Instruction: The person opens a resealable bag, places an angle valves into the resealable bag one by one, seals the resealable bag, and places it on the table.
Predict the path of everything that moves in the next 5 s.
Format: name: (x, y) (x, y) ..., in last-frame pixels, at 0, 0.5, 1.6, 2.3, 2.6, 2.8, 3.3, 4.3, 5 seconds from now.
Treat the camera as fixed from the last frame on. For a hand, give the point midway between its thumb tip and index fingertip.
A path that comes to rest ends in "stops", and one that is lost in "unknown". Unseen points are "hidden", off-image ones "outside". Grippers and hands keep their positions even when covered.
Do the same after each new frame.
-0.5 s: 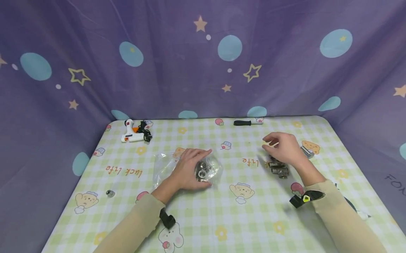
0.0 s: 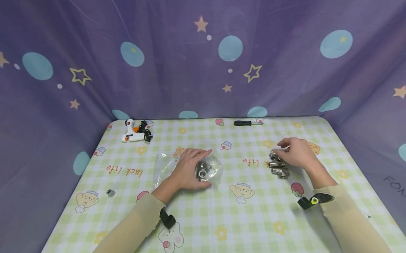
chrome angle valve: (274, 155) (275, 155) (274, 144) (252, 138) (239, 142) (232, 146) (223, 152) hidden hidden
right hand: (271, 148) (270, 153) (267, 145) (244, 140) (230, 146) (224, 149) (215, 155) (206, 161) (217, 156)

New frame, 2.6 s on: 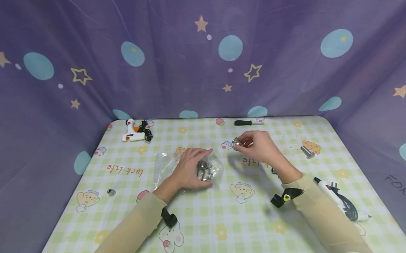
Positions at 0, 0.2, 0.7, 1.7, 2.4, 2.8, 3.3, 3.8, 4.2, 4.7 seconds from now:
chrome angle valve: (239, 142) (232, 146) (223, 152) hidden hidden hidden hidden hidden hidden hidden
chrome angle valve: (274, 161) (274, 161) (274, 161) (274, 161) (274, 161) (274, 161) (274, 161) (272, 157) (272, 156) (271, 152)
right hand: (230, 145) (224, 148) (215, 155) (206, 161) (217, 156) (252, 141) (266, 147) (267, 153) (265, 157) (264, 154)

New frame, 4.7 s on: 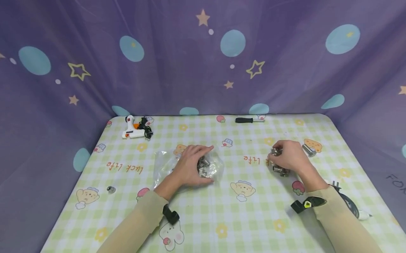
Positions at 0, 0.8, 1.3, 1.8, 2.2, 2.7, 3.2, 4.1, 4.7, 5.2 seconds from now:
chrome angle valve: (275, 152) (254, 144) (236, 148) (223, 157) (218, 161) hidden hidden hidden hidden hidden
chrome angle valve: (281, 170) (281, 170) (281, 170) (281, 170) (281, 170) (281, 170) (280, 169) (279, 168) (276, 166) (262, 155)
right hand: (266, 152) (245, 144) (226, 149) (214, 159) (209, 164) (211, 161) (238, 151) (269, 166) (267, 168) (253, 157)

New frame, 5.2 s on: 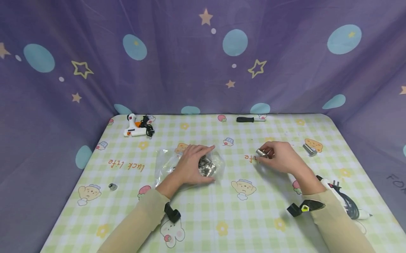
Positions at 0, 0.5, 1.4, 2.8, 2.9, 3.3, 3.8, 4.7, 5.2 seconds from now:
clear resealable plastic bag: (190, 167) (191, 167) (190, 167) (189, 167) (190, 167) (191, 167) (191, 167) (196, 167) (200, 166)
chrome angle valve: (263, 153) (247, 151) (224, 152) hidden hidden hidden hidden hidden hidden
left hand: (210, 162) (210, 163) (211, 163) (211, 163) (211, 163) (211, 163) (210, 163) (215, 144) (208, 137)
right hand: (254, 156) (239, 153) (217, 155) (212, 160) (214, 160) (223, 168) (217, 182) (222, 184) (228, 181)

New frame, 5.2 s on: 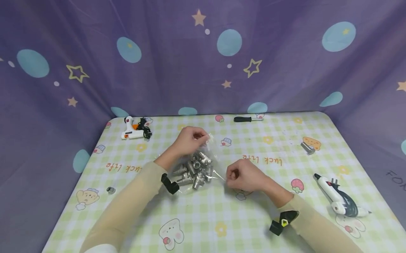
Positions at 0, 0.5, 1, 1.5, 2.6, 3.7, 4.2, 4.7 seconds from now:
clear resealable plastic bag: (197, 167) (210, 157) (221, 152) (222, 156) (223, 159) stops
left hand: (205, 138) (188, 124) (184, 128) (185, 135) (191, 140) (196, 139) stops
right hand: (226, 182) (246, 154) (257, 135) (254, 135) (251, 137) (200, 140) (198, 140) (202, 141)

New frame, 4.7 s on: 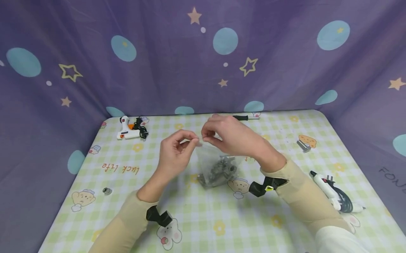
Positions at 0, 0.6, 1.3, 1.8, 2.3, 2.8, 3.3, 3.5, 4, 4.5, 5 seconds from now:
clear resealable plastic bag: (219, 161) (219, 161) (220, 160) (220, 160) (220, 160) (221, 159) (222, 159) (222, 159) (221, 159) (221, 161) (219, 171)
left hand: (194, 140) (195, 141) (204, 141) (205, 141) (203, 142) (200, 142) (200, 142) (201, 142) (199, 138) (197, 146) (192, 136)
right hand: (199, 140) (204, 140) (212, 138) (221, 140) (232, 138) (242, 138) (247, 138) (249, 137) (251, 138) (260, 151) (239, 135)

